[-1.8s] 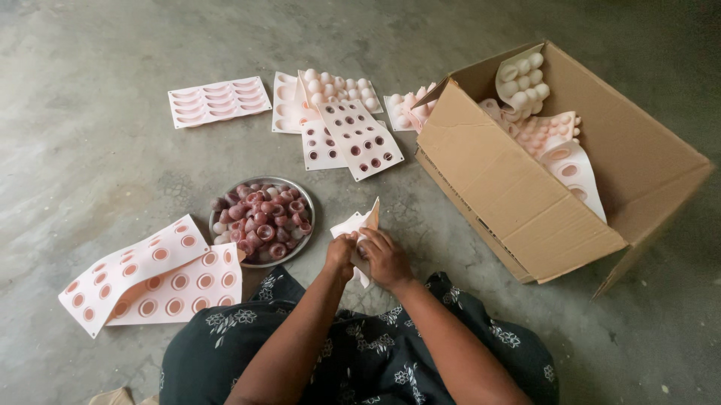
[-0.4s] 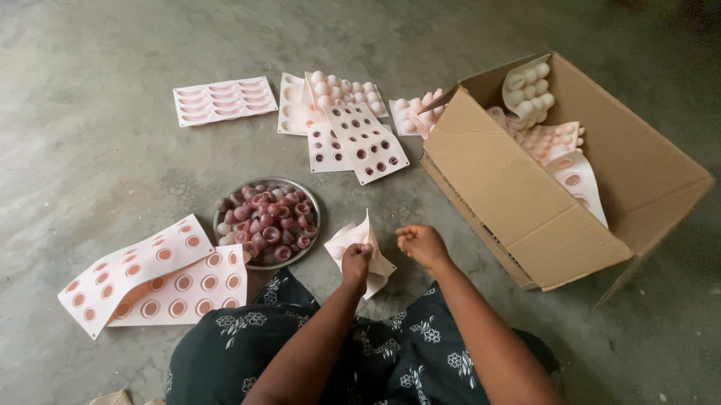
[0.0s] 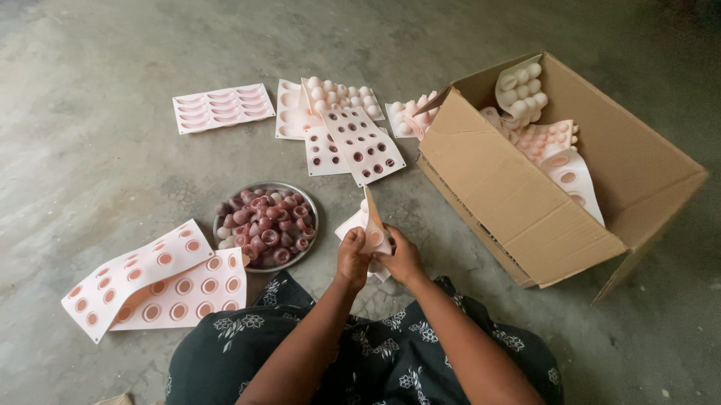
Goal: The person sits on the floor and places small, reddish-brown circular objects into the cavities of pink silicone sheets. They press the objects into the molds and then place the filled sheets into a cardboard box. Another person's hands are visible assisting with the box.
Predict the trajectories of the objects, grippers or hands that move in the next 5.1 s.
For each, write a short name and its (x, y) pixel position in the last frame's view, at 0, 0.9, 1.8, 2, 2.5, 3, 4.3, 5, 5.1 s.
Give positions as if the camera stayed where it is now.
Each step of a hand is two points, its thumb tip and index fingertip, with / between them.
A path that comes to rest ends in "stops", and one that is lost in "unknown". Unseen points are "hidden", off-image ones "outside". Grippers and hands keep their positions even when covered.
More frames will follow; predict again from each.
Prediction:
pink silicone mold with round cavities: (367, 234) (366, 225) (364, 228) (365, 229) (366, 232) (363, 233) (346, 249) (379, 229) (382, 230)
small reddish-brown hollow cup: hidden (381, 239) (372, 244) (368, 244) (370, 249) (366, 249) hidden hidden hidden
left hand: (361, 231)/(366, 232) (367, 236)/(367, 232) (363, 232)/(366, 230) (361, 231)/(364, 229) (360, 233)/(364, 231) (359, 232)/(364, 231) (372, 253)/(360, 246) (375, 231)/(378, 220) (378, 236)/(379, 227)
right hand: (374, 255)/(384, 223) (374, 246)/(388, 232) (368, 250)/(379, 237) (364, 253)/(376, 239) (367, 256)/(375, 241) (367, 253)/(376, 233) (359, 224)/(357, 217) (389, 245)/(412, 192) (388, 249)/(411, 191)

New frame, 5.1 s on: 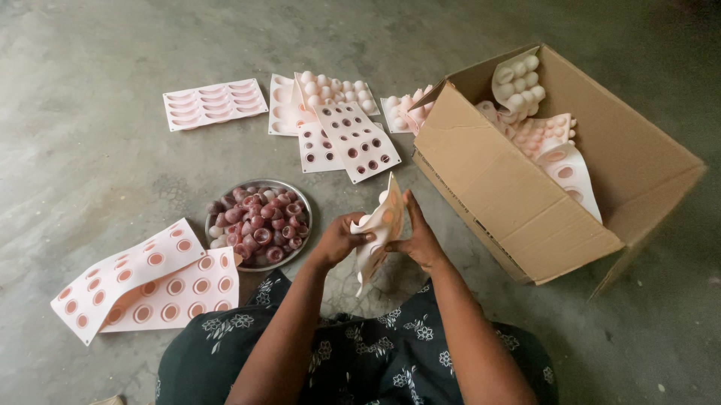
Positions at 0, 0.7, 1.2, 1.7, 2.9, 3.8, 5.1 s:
pink silicone mold with round cavities: (379, 231) (372, 243) (370, 243) (362, 228) (370, 230) (360, 234) (378, 263)
small reddish-brown hollow cup: hidden hidden (367, 233) (365, 227) (369, 234) (368, 249) (325, 232)
left hand: (374, 237)/(375, 228) (378, 236)/(369, 221) (361, 223)/(355, 215) (359, 223)/(353, 220) (370, 231)/(369, 230) (361, 232)/(362, 223) (343, 234)/(346, 233)
right hand: (385, 250)/(408, 191) (378, 238)/(383, 220) (381, 229)/(384, 219) (366, 241)/(373, 230) (371, 237)/(378, 236) (366, 252)/(368, 238) (325, 236)/(321, 224)

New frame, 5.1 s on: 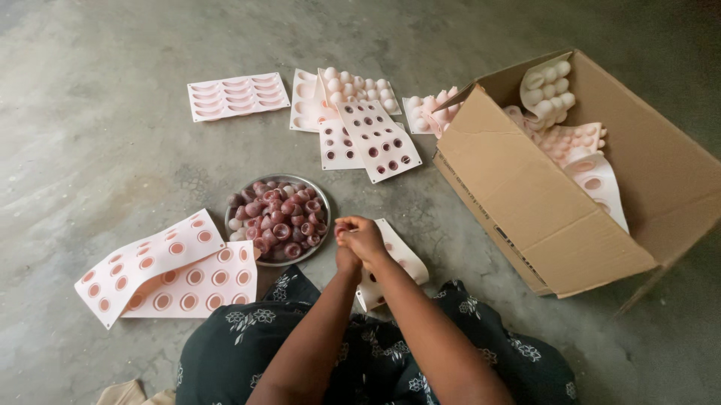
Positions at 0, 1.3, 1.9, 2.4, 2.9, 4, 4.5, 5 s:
pink silicone mold with round cavities: (391, 263) (374, 256) (398, 264) (403, 268) (390, 273) (394, 258) (390, 257) (387, 263)
small reddish-brown hollow cup: (339, 231) (318, 263) (314, 234) (310, 208) hidden hidden hidden hidden
small reddish-brown hollow cup: hidden hidden hidden hidden hidden (401, 261) (383, 256) (380, 250)
left hand: (357, 233)/(360, 232) (362, 252)/(351, 248) (383, 263)/(373, 262) (387, 260)/(377, 260) (386, 255)/(376, 257) (386, 249)/(381, 250) (381, 240)/(382, 243) (376, 237)/(378, 235)
right hand: (340, 235)/(336, 223) (379, 243)/(376, 235) (335, 269)/(319, 257) (311, 212)/(308, 210) (366, 222)/(362, 213) (399, 245)/(417, 223) (385, 259)/(395, 251) (380, 257)/(388, 247)

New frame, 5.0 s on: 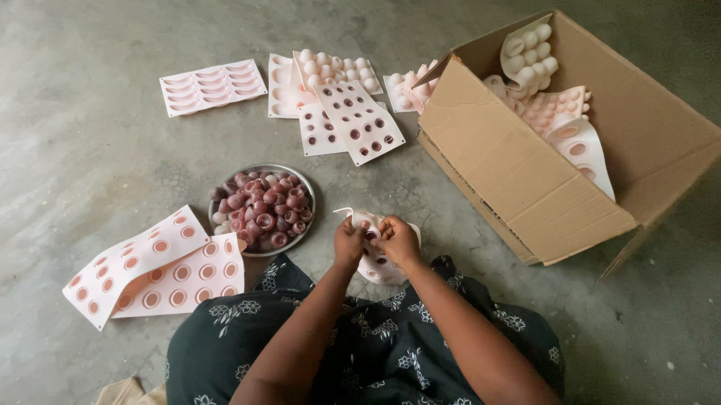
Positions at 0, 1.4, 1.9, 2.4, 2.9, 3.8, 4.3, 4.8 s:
pink silicone mold with round cavities: (379, 247) (381, 260) (374, 241) (376, 231) (374, 236) (377, 238) (369, 241) (368, 240)
small reddish-brown hollow cup: (371, 235) (371, 238) (339, 222) (289, 208) (283, 220) (305, 211) hidden hidden
small reddish-brown hollow cup: hidden hidden hidden (380, 252) (381, 257) (376, 253) (374, 251) (360, 252)
left hand: (366, 222)/(368, 220) (367, 229)/(370, 232) (356, 232)/(352, 235) (359, 235)/(346, 235) (362, 236)/(346, 235) (363, 232)/(357, 229) (358, 228)/(356, 227) (354, 227)/(358, 226)
right hand: (371, 242)/(379, 231) (370, 244)/(364, 229) (335, 220)/(333, 214) (280, 216)/(282, 202) (283, 228)/(281, 212) (308, 219)/(301, 201) (377, 236)/(378, 223) (363, 241)/(368, 223)

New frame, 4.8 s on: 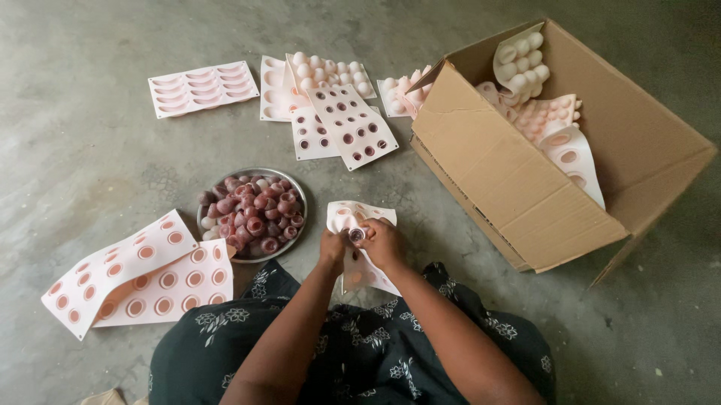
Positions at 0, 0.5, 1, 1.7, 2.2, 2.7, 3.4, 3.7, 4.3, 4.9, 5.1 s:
pink silicone mold with round cavities: (363, 244) (354, 244) (351, 243) (354, 242) (355, 244) (358, 237) (349, 224) (352, 234) (361, 224) stops
small reddish-brown hollow cup: (356, 235) (356, 233) (355, 232) (367, 233) (373, 225) (305, 220) (259, 207) hidden hidden hidden hidden
small reddish-brown hollow cup: (355, 255) (359, 261) (359, 254) (366, 257) (364, 250) (360, 248) (356, 247) (361, 251) (372, 246) (375, 253) (372, 253)
left hand: (348, 230)/(352, 229) (360, 231)/(361, 233) (350, 230)/(343, 226) (357, 233)/(354, 221) (353, 228)/(350, 219) (336, 223)/(341, 215) (356, 229)/(358, 229) (345, 230)/(345, 233) (360, 231)/(359, 214) (355, 228)/(345, 221) (362, 227)/(354, 223)
right hand: (358, 245)/(363, 227) (362, 246)/(363, 235) (363, 243)/(363, 224) (360, 244)/(362, 237) (370, 233)/(369, 222) (304, 231)/(311, 216) (276, 219)/(263, 203) (360, 213)/(352, 203) (383, 226)/(385, 208) (360, 231)/(365, 218) (374, 223)/(379, 209)

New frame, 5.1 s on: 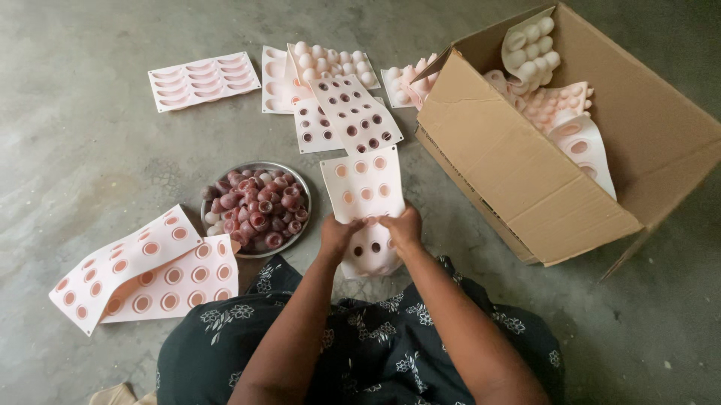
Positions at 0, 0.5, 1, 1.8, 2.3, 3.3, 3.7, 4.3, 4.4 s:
pink silicone mold with round cavities: (366, 214) (377, 234) (375, 224) (370, 221) (369, 221) (371, 225) (377, 225) (371, 216) (370, 216)
small reddish-brown hollow cup: (375, 247) (378, 232) (361, 226) (364, 223) (362, 224) (359, 233) (309, 203) (292, 186) (291, 186)
left hand: (364, 222)/(357, 218) (359, 229)/(357, 228) (360, 221)/(361, 220) (359, 218)/(363, 220) (355, 215)/(358, 213) (357, 223)/(359, 222) (361, 228)/(354, 228) (370, 235)/(362, 228) (370, 236)/(362, 228)
right hand: (377, 217)/(382, 203) (391, 210)/(411, 199) (358, 243)/(370, 233) (358, 238)/(372, 227) (361, 231)/(372, 226) (360, 231)/(358, 223) (309, 201)/(316, 198) (300, 189)/(294, 183) (301, 191)/(291, 181)

